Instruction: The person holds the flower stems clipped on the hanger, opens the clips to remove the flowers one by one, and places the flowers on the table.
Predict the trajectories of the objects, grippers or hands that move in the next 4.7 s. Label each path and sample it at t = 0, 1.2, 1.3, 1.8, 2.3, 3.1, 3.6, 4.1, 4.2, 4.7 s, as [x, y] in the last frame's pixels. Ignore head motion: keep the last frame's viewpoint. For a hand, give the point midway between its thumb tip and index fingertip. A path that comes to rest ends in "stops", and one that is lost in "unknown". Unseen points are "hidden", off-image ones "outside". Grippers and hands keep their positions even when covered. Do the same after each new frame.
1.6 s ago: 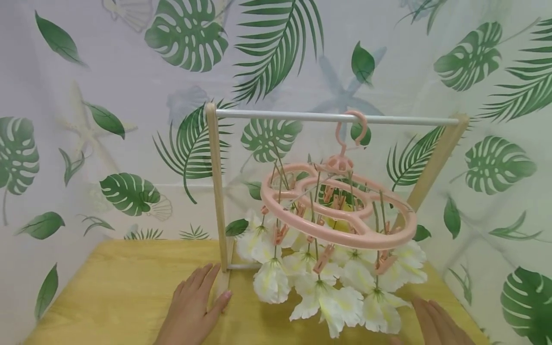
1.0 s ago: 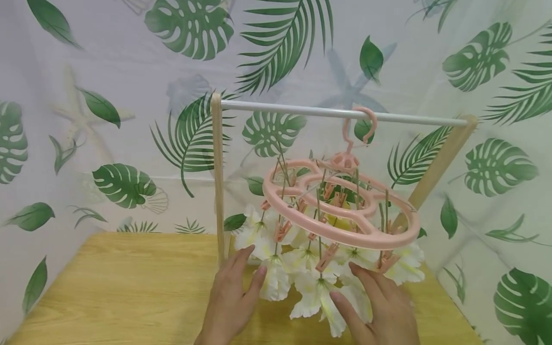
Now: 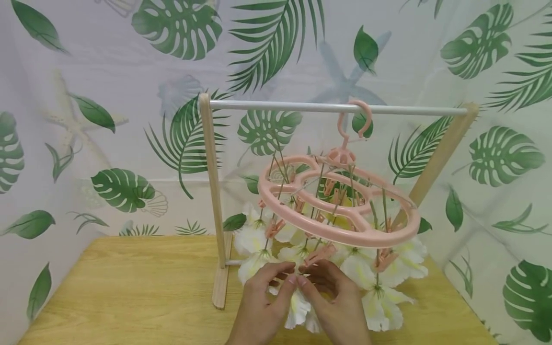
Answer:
white artificial flower: [302, 309] [312, 317] [311, 317] [314, 318] [311, 320] [298, 326] [292, 329] [287, 324] [286, 325] [282, 326]
left hand: [304, 262] [313, 273] [313, 273] [313, 273] [311, 273] [305, 280] [301, 287] [297, 291] [296, 292] [291, 296]
right hand: [308, 259] [325, 253] [328, 252] [332, 253] [333, 254] [334, 252] stops

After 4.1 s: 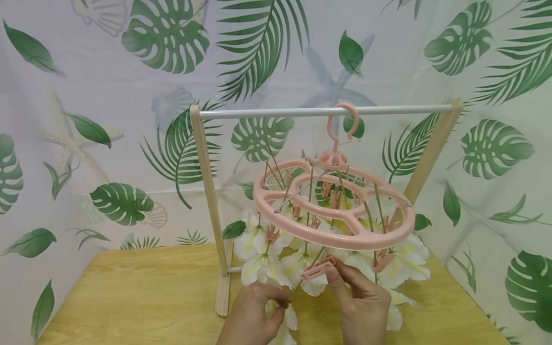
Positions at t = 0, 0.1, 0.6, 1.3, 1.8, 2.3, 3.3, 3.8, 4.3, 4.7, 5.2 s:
white artificial flower: [286, 328] [286, 328] [281, 330] [277, 332] [274, 335] [269, 336] [247, 329] [233, 328] [217, 322] [200, 320] [172, 321]
left hand: [296, 294] [295, 295] [291, 299] [286, 307] [282, 311] [278, 314] [254, 310] [242, 305] [229, 297] [214, 290] [187, 288]

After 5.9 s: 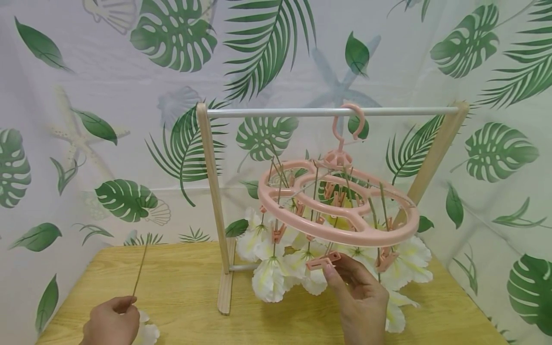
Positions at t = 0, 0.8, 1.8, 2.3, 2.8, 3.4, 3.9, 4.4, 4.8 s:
white artificial flower: [145, 331] [147, 322] [148, 321] [151, 320] [151, 318] [135, 320] stops
left hand: [154, 293] [150, 295] [148, 294] [153, 297] [153, 295] [148, 283] [200, 254] [262, 248] [278, 247]

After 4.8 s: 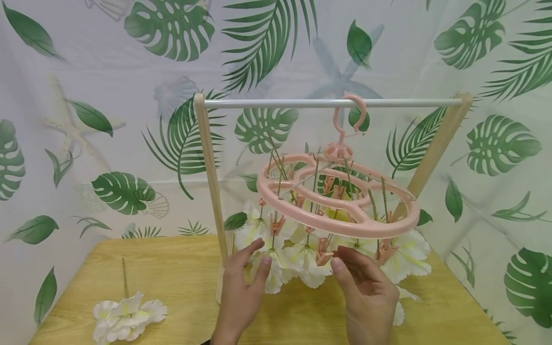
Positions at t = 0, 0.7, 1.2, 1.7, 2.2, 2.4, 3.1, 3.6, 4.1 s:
white artificial flower: [273, 272] [284, 282] [288, 295] [290, 300] [289, 307] [290, 310] [293, 318] [298, 319] [300, 319]
left hand: [277, 241] [288, 245] [294, 254] [298, 258] [302, 261] [303, 263] [305, 269] stops
right hand: [341, 246] [333, 251] [319, 256] [309, 257] [306, 259] stops

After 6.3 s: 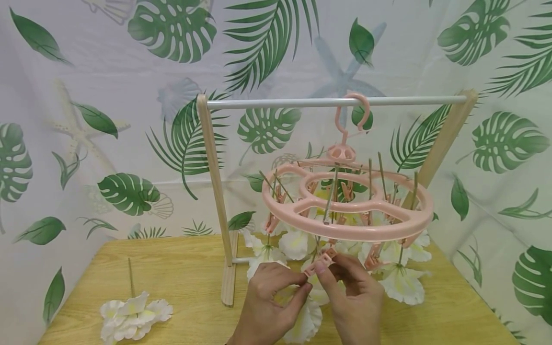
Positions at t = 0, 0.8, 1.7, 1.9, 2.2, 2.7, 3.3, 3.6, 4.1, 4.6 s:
white artificial flower: [305, 318] [304, 316] [303, 315] [302, 315] [297, 313] [294, 312] [290, 313] [288, 313] [286, 312] [280, 311]
left hand: [316, 274] [315, 274] [313, 273] [313, 274] [310, 275] [305, 280] [301, 284] [298, 284] [295, 284] [290, 284]
right hand: [325, 252] [331, 249] [334, 251] [335, 252] [336, 253] stops

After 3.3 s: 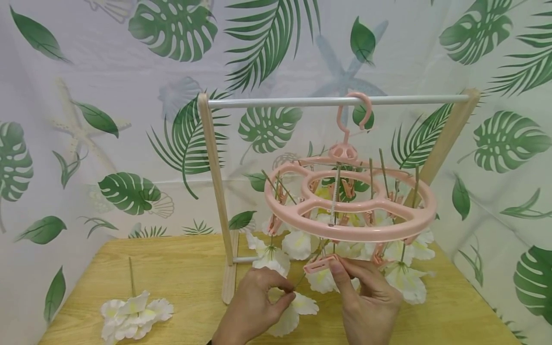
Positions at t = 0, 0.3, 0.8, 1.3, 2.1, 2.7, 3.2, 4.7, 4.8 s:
white artificial flower: [292, 312] [289, 312] [287, 312] [281, 311] [268, 311] [261, 312] [258, 312] [230, 304] [224, 301]
left hand: [302, 283] [299, 284] [296, 284] [291, 283] [277, 283] [272, 286] [271, 287] [248, 268] [243, 263]

